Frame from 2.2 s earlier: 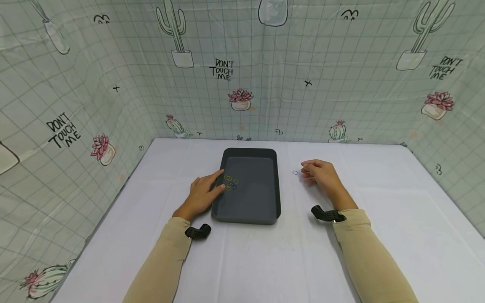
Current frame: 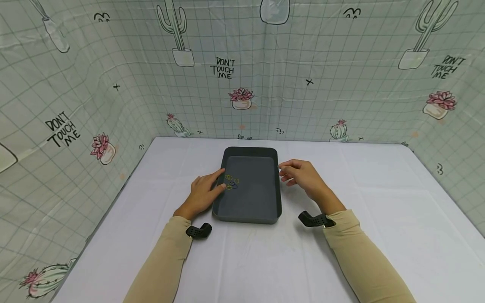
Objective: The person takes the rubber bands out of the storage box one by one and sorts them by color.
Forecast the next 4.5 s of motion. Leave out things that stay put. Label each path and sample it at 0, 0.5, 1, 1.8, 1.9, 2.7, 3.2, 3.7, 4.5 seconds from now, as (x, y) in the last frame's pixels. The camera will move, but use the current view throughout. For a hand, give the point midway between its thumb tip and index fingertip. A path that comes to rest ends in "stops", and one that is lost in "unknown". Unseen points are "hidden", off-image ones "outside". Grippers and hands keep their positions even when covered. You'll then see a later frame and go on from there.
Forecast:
right hand: (282, 167) (277, 168) (274, 169) (263, 170) (262, 169) (251, 168) (246, 169) (239, 176) (237, 184)

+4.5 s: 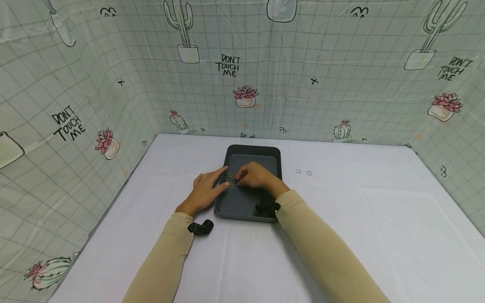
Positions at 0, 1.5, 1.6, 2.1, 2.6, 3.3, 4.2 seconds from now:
blue rubber band: (237, 183) (238, 183) (238, 183) (241, 180) (246, 176) (254, 173) (276, 164)
right hand: (239, 182) (241, 183) (241, 183) (245, 179) (249, 174) (257, 171) (279, 164)

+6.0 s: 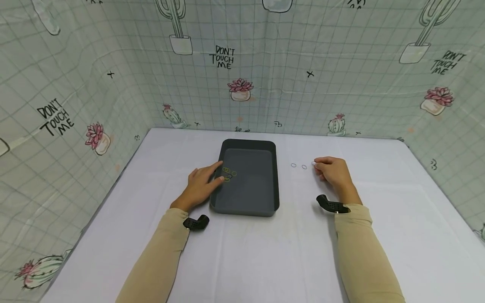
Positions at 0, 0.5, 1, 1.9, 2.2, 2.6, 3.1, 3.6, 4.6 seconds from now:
right hand: (315, 163) (315, 165) (315, 165) (320, 162) (320, 161) (316, 158) (306, 156) (295, 157) (271, 153)

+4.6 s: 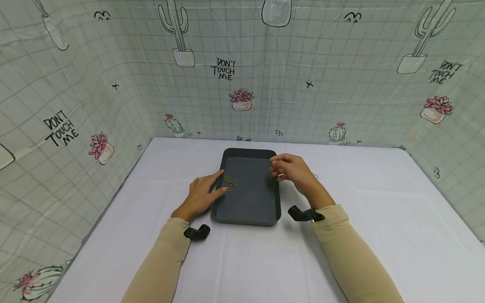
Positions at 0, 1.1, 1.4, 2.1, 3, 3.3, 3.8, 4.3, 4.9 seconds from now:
blue rubber band: hidden (230, 181) (230, 181) (230, 181) (230, 182) (231, 181) (235, 177) (235, 171) (256, 164)
right hand: (272, 161) (243, 168) (241, 168) (233, 180) (234, 183) (234, 182) (238, 176) (239, 169) (258, 164)

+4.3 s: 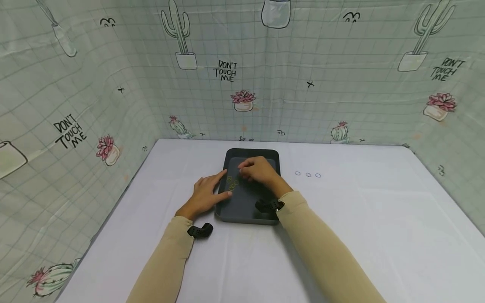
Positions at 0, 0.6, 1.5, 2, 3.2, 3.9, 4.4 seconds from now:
blue rubber band: (238, 171) (258, 164) (293, 164) (303, 162) (322, 166) (328, 172) (327, 174)
right hand: (241, 169) (260, 163) (296, 163) (305, 161) (324, 164) (329, 171) (329, 172)

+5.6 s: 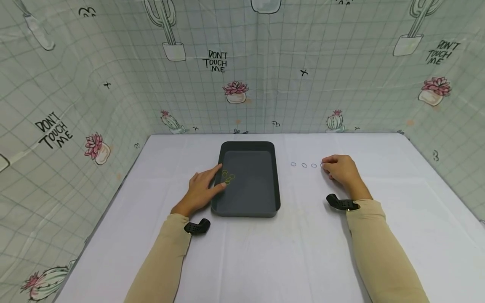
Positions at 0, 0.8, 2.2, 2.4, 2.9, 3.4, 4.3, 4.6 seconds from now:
right hand: (323, 164) (327, 162) (309, 155) (305, 155) (293, 156) (268, 156) (248, 157) (239, 165)

